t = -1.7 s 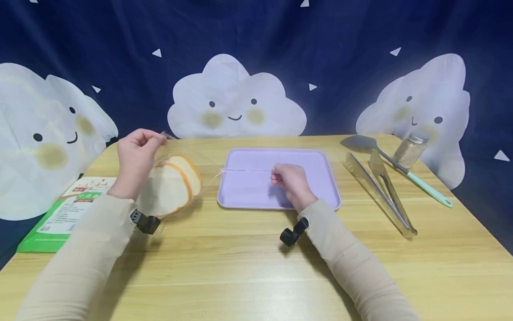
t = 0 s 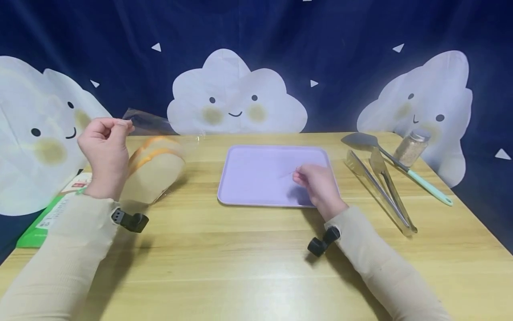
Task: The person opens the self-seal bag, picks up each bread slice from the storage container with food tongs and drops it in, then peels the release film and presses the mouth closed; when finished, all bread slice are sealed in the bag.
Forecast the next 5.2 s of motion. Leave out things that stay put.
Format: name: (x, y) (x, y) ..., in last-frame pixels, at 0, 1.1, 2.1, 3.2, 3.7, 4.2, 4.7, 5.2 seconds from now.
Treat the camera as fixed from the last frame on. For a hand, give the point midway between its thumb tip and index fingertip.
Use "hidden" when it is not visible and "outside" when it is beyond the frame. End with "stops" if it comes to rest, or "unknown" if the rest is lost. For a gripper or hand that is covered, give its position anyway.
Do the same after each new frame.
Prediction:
clear self-seal bag with bread slices: (155, 166) (161, 165) (198, 163) (234, 166) (244, 168) (249, 167) (255, 167) (254, 173)
thin clear release film strip: (287, 177) (284, 209) hidden (285, 211) stops
left hand: (122, 121) (131, 123) (158, 110) (186, 130) (194, 136) (190, 130) (205, 133) (215, 139)
right hand: (296, 170) (316, 202) (243, 167) (265, 145) (276, 141) (292, 138) (284, 135) (281, 138)

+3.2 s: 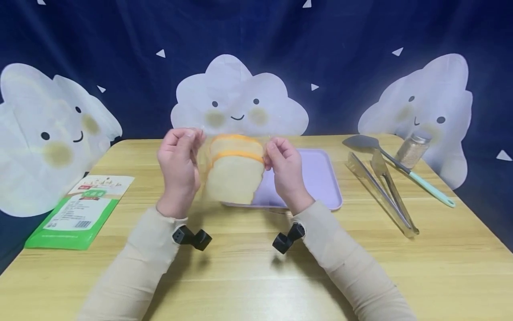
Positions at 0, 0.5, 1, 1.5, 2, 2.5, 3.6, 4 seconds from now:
clear self-seal bag with bread slices: (236, 167) (245, 168) (250, 168) (256, 167) (255, 174) (255, 170) (252, 177) (251, 178)
left hand: (189, 132) (196, 138) (193, 132) (208, 134) (217, 140) (200, 136) (202, 141) (202, 142)
right hand: (266, 147) (277, 142) (292, 140) (285, 136) (282, 139) (299, 137) (297, 146) (289, 141)

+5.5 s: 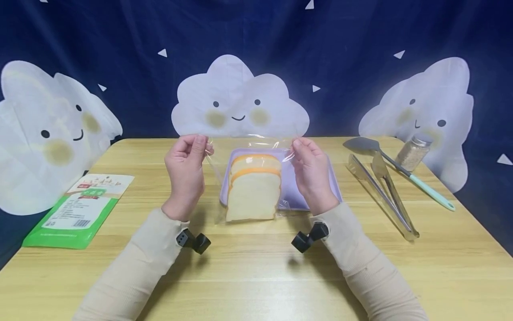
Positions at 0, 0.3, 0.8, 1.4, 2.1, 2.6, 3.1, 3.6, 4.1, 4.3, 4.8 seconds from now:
left hand: (203, 137) (205, 135) (204, 138) (205, 146) (205, 157) (203, 154) (209, 156) (210, 153) (211, 153) (213, 155) (216, 159)
right hand: (294, 142) (294, 142) (295, 138) (299, 139) (305, 144) (305, 143) (303, 148) (299, 140) (238, 151) (229, 159) (237, 167)

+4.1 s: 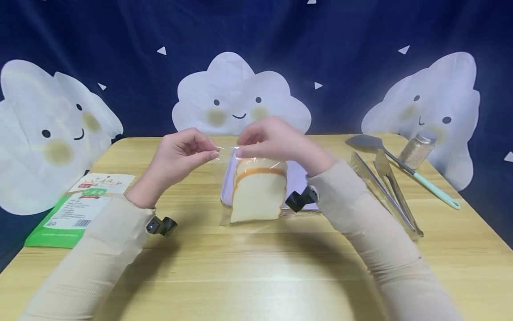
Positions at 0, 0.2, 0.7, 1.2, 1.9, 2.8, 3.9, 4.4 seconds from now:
clear self-seal bag with bread slices: (258, 185) (258, 186) (260, 188) (260, 189) (258, 188) (257, 179) (186, 184) hidden
left hand: (211, 153) (213, 155) (216, 159) (213, 160) (210, 160) (197, 153) (117, 142) unknown
right hand: (238, 151) (230, 159) (238, 167) (258, 163) (284, 163) (297, 148) (223, 150) unknown

